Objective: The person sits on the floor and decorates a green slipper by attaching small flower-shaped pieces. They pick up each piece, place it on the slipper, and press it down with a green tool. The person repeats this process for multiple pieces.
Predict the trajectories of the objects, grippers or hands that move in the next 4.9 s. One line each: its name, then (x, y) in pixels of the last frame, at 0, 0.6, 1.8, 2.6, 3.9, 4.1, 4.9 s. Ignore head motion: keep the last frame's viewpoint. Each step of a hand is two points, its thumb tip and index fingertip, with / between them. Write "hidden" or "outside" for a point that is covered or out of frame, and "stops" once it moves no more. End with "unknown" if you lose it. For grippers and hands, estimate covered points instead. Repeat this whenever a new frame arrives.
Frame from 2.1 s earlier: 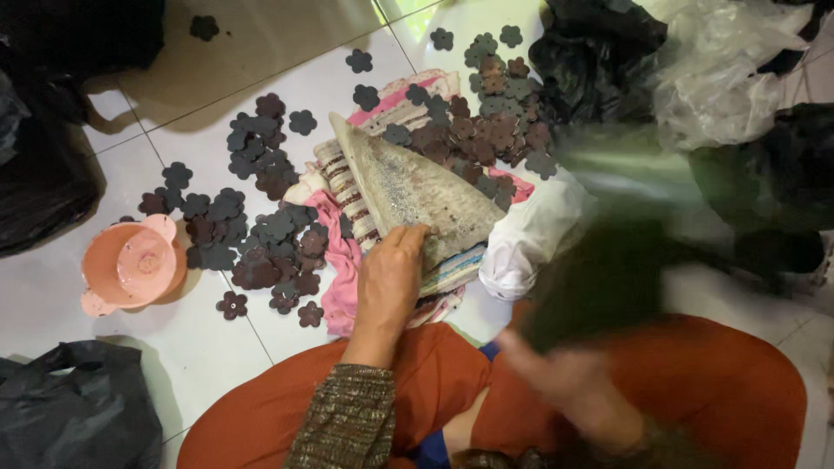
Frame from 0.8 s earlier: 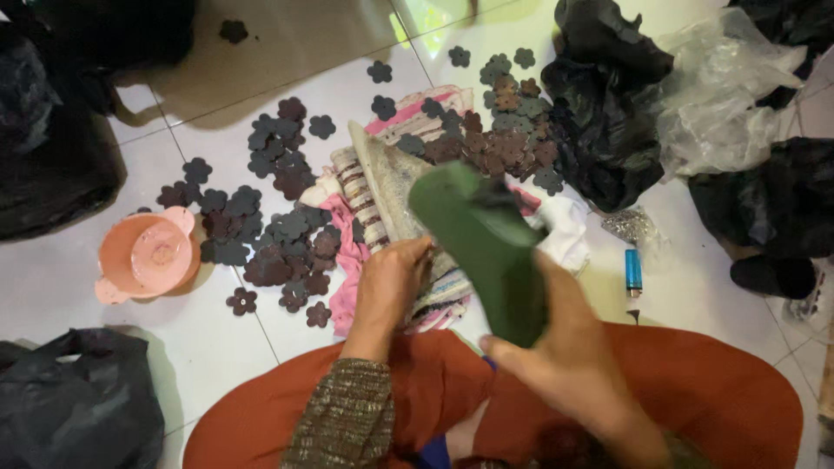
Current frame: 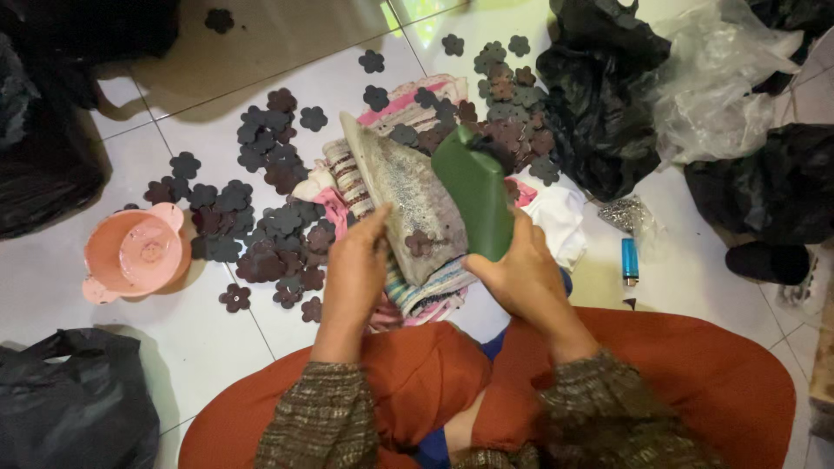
green plastic shoe last: (477, 195) (464, 210) (442, 192) (440, 210) (459, 196) (459, 197) (497, 195)
thin metal punch: hidden (397, 227) (83, 231) (197, 203) (391, 225) (396, 224) (421, 230)
dark brown flower piece: (418, 242) (429, 224) hidden hidden hidden hidden hidden
dark brown flower piece: hidden hidden hidden (321, 245) (419, 235) stops
left hand: (382, 245)/(391, 209) (405, 234)/(405, 219) (64, 236)/(50, 219) (190, 198)/(193, 181) (404, 230)/(403, 221) (408, 232)/(409, 223) (418, 239)/(422, 225)
right hand: (468, 261)/(515, 204) (458, 244)/(475, 201) (392, 242)/(397, 210) (333, 250)/(333, 238) (444, 239)/(497, 201) (443, 239)/(497, 201) (484, 288)/(539, 203)

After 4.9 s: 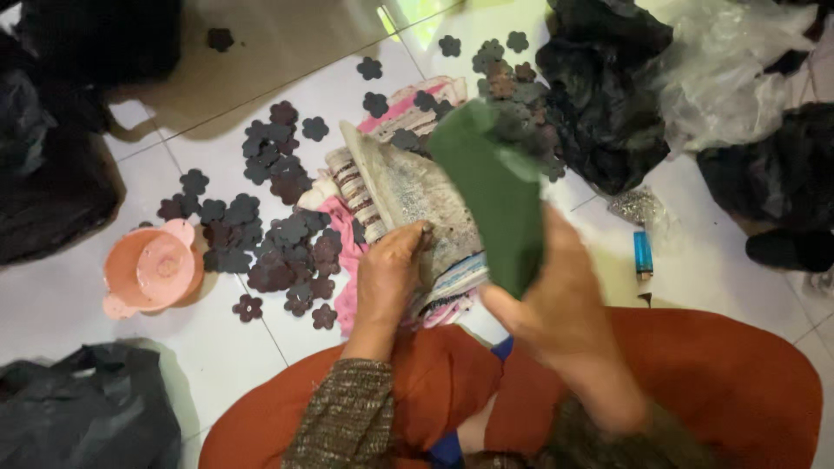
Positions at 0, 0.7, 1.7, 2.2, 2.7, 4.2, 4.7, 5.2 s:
green plastic shoe last: (495, 195) (473, 229) (472, 230) (526, 210) (548, 214) stops
thin metal punch: (425, 233) hidden hidden (418, 230) (416, 225) (162, 222) (263, 206) (379, 259)
dark brown flower piece: (423, 238) (423, 238) (423, 238) (423, 238) (440, 229) hidden hidden hidden
dark brown flower piece: hidden hidden hidden hidden hidden (316, 248) (339, 271) (379, 266)
left hand: (422, 242)/(426, 228) (416, 245)/(422, 232) (419, 240)/(421, 234) (418, 237)/(419, 225) (426, 232)/(426, 218) (168, 214)/(166, 201) (271, 201)/(271, 188) (377, 254)/(377, 248)
right hand: (487, 289)/(538, 201) (487, 333)/(523, 241) (466, 324)/(495, 237) (492, 248)/(555, 205) (469, 221)/(464, 192) (316, 255)/(317, 238) (352, 278)/(355, 269) (386, 264)/(394, 255)

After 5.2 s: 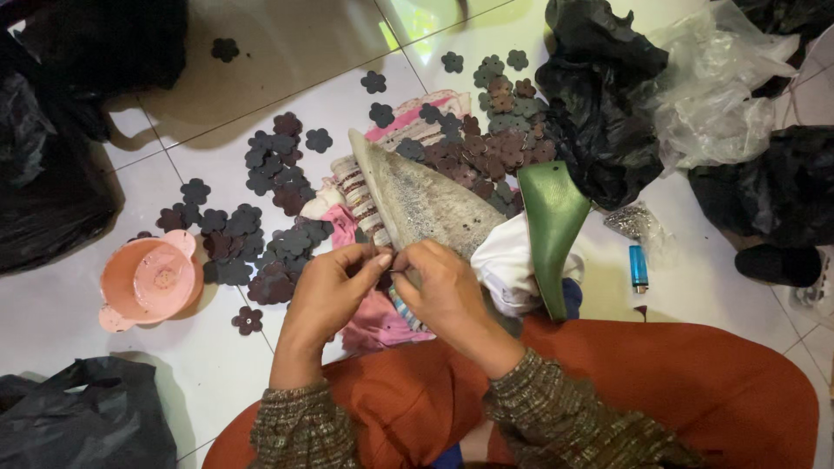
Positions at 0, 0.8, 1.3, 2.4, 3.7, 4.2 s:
green plastic shoe last: (553, 228) (553, 228) (553, 228) (558, 214) (539, 256) (546, 264)
thin metal punch: (387, 270) (386, 264) (385, 260) (399, 235) hidden hidden
dark brown flower piece: (387, 276) (410, 255) (400, 261) (430, 249) hidden hidden
left hand: (385, 264)/(384, 259) (362, 245)/(355, 236) (396, 261)/(398, 249) (417, 240)/(416, 235) (434, 251)/(439, 233) (434, 250)/(440, 236)
right hand: (395, 274)/(403, 265) (424, 257)/(423, 249) (416, 266)/(412, 261) (524, 232)/(588, 218) (589, 270)/(507, 260) (548, 334)/(527, 295)

